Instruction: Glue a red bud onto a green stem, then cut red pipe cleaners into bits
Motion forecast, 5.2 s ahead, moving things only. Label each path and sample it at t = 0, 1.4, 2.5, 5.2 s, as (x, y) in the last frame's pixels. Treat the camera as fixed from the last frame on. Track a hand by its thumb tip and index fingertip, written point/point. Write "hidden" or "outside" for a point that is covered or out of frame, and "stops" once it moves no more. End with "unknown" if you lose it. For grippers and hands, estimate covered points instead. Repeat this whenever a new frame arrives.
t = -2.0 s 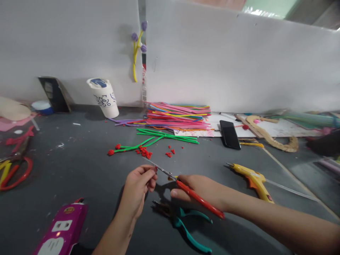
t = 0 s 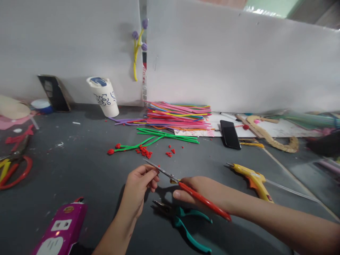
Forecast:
scissors with red and yellow handles: (179, 183) (185, 171) (207, 176) (204, 162)
left hand: (159, 170)/(158, 172) (150, 167)/(150, 165) (130, 198)/(136, 195) (138, 149)/(140, 152)
right hand: (173, 194)/(187, 200) (183, 178)/(193, 179) (210, 187)/(212, 184) (207, 170)/(205, 169)

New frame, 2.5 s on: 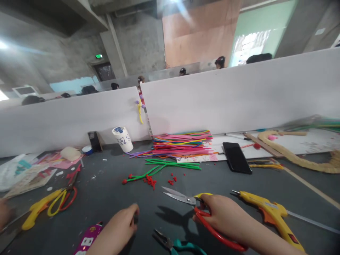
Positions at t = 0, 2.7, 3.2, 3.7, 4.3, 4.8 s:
scissors with red and yellow handles: (195, 203) (199, 190) (203, 190) (192, 166) (182, 179) (185, 176)
green stem with red buds: (141, 176) (141, 176) (141, 176) (141, 176) (141, 176) (147, 173)
left hand: (134, 222)/(139, 221) (144, 178)/(146, 181) (146, 194)/(149, 193) (146, 200)/(148, 203) (149, 177)/(148, 171) unknown
right hand: (196, 214)/(203, 212) (201, 197)/(201, 197) (206, 195)/(211, 197) (194, 169)/(194, 164) (187, 190)/(185, 183) (190, 186)/(189, 182)

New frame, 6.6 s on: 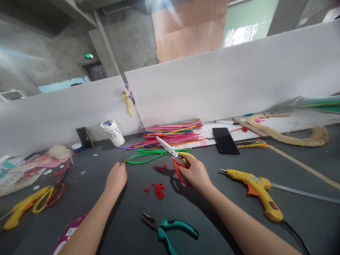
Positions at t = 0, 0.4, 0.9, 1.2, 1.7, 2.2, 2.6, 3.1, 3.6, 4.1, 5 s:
scissors with red and yellow handles: (176, 155) (174, 157) (172, 161) (172, 162) (172, 163) (173, 160) (172, 161) (174, 158) (172, 159) (167, 171) (168, 177)
teal-handled pliers: (162, 229) (162, 229) (162, 229) (162, 229) (162, 229) (162, 229) (181, 226) (177, 225) stops
short red pipe cleaner piece: hidden hidden hidden hidden hidden hidden (149, 190) (150, 184) (150, 180) (160, 182) (165, 188)
left hand: (133, 169)/(132, 165) (142, 183)/(145, 186) (148, 190)/(147, 193) (135, 211)/(135, 219) outside (162, 223)/(170, 208) (187, 242)/(186, 222) (152, 183)/(154, 184) (151, 180)/(153, 183) (160, 182)/(161, 186) (165, 190)/(166, 195)
right hand: (180, 166)/(180, 164) (178, 168)/(178, 164) (176, 172)/(176, 167) (176, 173)/(176, 167) (175, 173)/(175, 167) (176, 171)/(176, 165) (177, 171)/(176, 166) (175, 168)/(175, 165) (170, 169)/(171, 169) (162, 185)/(168, 186) (170, 191)/(170, 191)

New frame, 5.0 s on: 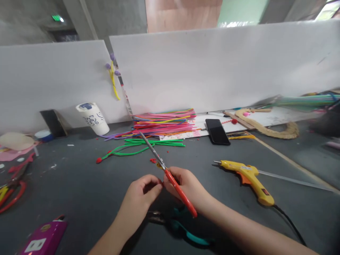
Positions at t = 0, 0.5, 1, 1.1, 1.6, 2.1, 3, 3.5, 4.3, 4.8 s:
scissors with red and yellow handles: (165, 170) (166, 180) (170, 175) (169, 175) (166, 175) (168, 191) (170, 196) (169, 197) (167, 199) (167, 199)
short red pipe cleaner piece: (162, 183) (162, 192) (162, 190) (163, 190) (158, 186) (132, 177) (132, 178) (132, 178) (129, 178) (129, 179)
left hand: (162, 186)/(163, 190) (161, 193)/(163, 193) (160, 192)/(162, 194) (161, 191)/(162, 195) (159, 191)/(158, 189) (134, 180)/(130, 180) (135, 183)/(132, 179) (135, 183)/(132, 179) stops
right hand: (168, 187)/(168, 187) (168, 195)/(169, 194) (165, 189)/(168, 191) (165, 190)/(168, 191) (164, 189)/(171, 188) (168, 209)/(176, 199) (167, 216)/(177, 209) (166, 219)/(176, 212) (164, 218)/(174, 214) (163, 219)/(175, 217)

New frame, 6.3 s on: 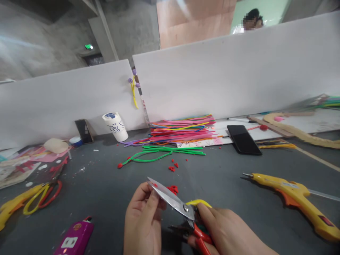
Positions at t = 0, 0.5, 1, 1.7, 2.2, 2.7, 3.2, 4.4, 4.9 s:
scissors with red and yellow handles: (190, 213) (203, 195) (197, 189) (195, 188) (185, 186) (181, 184) (211, 215) (202, 213) (207, 216)
short red pipe cleaner piece: (155, 186) (177, 192) (190, 213) (191, 210) (184, 205) (182, 205) (178, 203) (163, 194) (166, 195)
left hand: (159, 190)/(157, 187) (180, 200)/(180, 205) (191, 215)/(191, 213) (192, 213)/(192, 211) (189, 208)/(187, 207) (186, 213)/(182, 212) (177, 200)/(179, 202) (168, 198)/(168, 197) (166, 200)/(166, 200)
right hand: (189, 237)/(199, 233) (199, 214)/(207, 222) (192, 211)/(194, 212) (197, 209)/(199, 211) (188, 207)/(191, 206) (183, 208)/(188, 209) (212, 245)/(221, 232) (202, 239)/(210, 228) (205, 243)/(217, 230)

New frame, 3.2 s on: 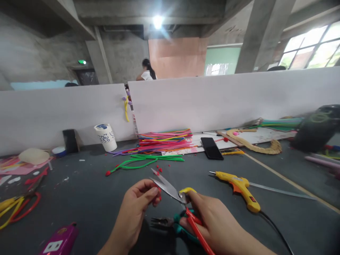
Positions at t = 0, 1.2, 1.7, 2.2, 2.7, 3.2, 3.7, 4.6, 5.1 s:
scissors with red and yellow handles: (183, 200) (177, 200) (181, 202) (180, 203) (179, 204) (178, 204) (178, 203) (178, 186) (174, 186)
short red pipe cleaner piece: (159, 190) (148, 183) (150, 183) (149, 183) (149, 183) (148, 183) (148, 180) (174, 206) (173, 207)
left hand: (158, 187)/(159, 189) (152, 185)/(152, 185) (150, 186)/(150, 186) (151, 187)/(150, 185) (151, 186)/(151, 187) (151, 185)/(151, 185) (150, 185)/(151, 186) (175, 205)/(174, 208) (171, 209)/(174, 211)
right hand: (182, 219)/(190, 212) (176, 218)/(183, 212) (178, 219)/(188, 213) (176, 221)/(187, 215) (176, 221)/(186, 216) (173, 222)/(185, 218) (175, 218)/(187, 218) (179, 205)/(180, 204) (176, 206)/(176, 205)

